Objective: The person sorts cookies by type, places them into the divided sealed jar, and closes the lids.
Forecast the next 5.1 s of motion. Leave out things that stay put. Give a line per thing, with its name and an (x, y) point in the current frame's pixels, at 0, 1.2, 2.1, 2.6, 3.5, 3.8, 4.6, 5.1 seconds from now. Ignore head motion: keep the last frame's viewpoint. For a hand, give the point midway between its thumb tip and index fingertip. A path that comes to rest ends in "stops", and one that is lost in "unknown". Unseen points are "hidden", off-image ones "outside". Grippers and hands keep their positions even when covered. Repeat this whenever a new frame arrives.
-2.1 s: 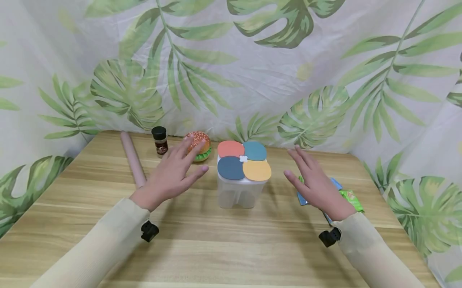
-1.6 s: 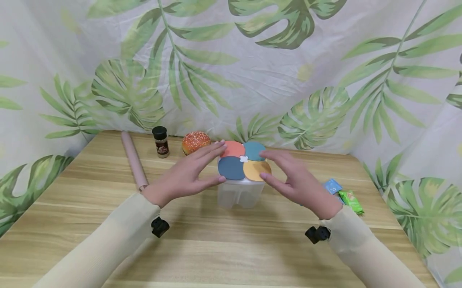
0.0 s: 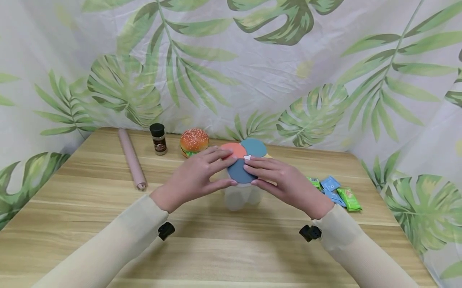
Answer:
left hand: (227, 171) (230, 174) (230, 175) (230, 175) (230, 175) (231, 174) (232, 169) (231, 162)
right hand: (241, 177) (242, 180) (242, 180) (241, 179) (240, 180) (241, 176) (245, 166) (250, 154)

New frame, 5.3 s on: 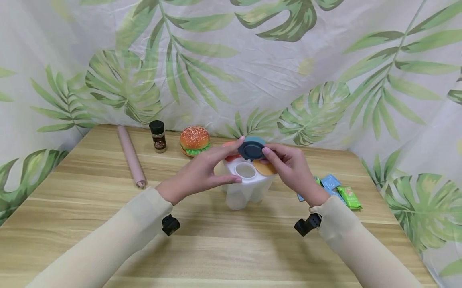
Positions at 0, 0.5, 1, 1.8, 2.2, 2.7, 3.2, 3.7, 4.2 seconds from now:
blue cookie packet: (302, 198) (302, 198) (302, 198) (302, 198) (303, 193) (303, 193) (306, 193) (303, 183) (296, 169)
right hand: (252, 151) (252, 151) (252, 151) (280, 158) (288, 186) (289, 193) (290, 195) (291, 184) (288, 164)

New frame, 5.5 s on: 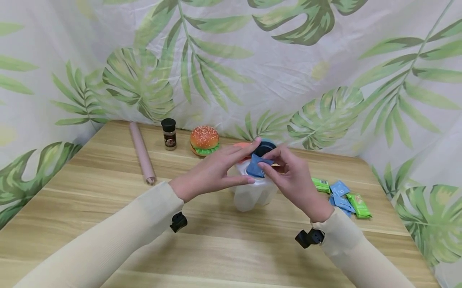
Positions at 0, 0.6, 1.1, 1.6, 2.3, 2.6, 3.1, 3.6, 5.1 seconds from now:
blue cookie packet: (258, 166) (254, 172) (253, 173) (246, 198) stops
blue cookie packet: (334, 199) (334, 199) (334, 199) (334, 199) (334, 199) (334, 199) (334, 199) (337, 199) (335, 183)
right hand: (253, 164) (249, 176) (249, 177) (248, 177) (275, 171) (299, 170) (323, 188) (328, 197) (327, 178)

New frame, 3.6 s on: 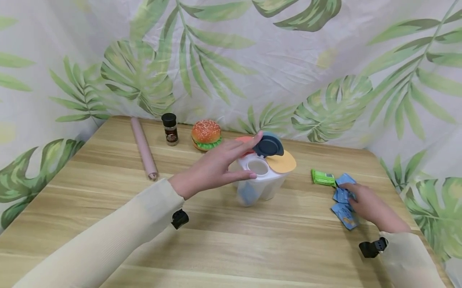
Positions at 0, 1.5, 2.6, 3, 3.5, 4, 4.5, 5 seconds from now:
blue cookie packet: (342, 195) (341, 178) (278, 155) (259, 164) (256, 168) (250, 189) stops
right hand: (334, 191) (332, 172) (279, 155) (258, 165) (254, 170) (252, 176) (273, 172) (320, 166)

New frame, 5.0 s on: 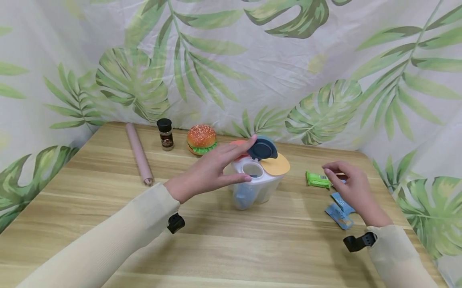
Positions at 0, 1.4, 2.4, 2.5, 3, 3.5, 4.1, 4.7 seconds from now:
blue cookie packet: hidden (342, 178) (330, 148) (323, 147) (273, 156) (254, 166) (249, 187) (249, 187)
right hand: (313, 168) (328, 173) (323, 144) (317, 142) (270, 152) (247, 164) (245, 172) (264, 170)

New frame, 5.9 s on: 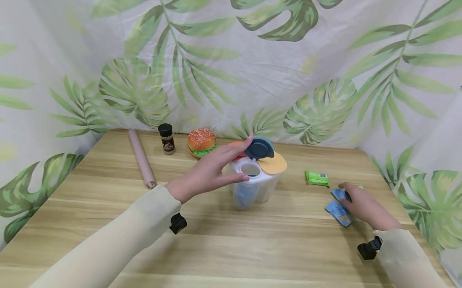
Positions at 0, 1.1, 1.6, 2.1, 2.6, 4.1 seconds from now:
blue cookie packet: (341, 196) (339, 177) (300, 157) (257, 159) (247, 168) (246, 181)
right hand: (329, 192) (326, 170) (298, 154) (258, 157) (245, 166) (294, 180)

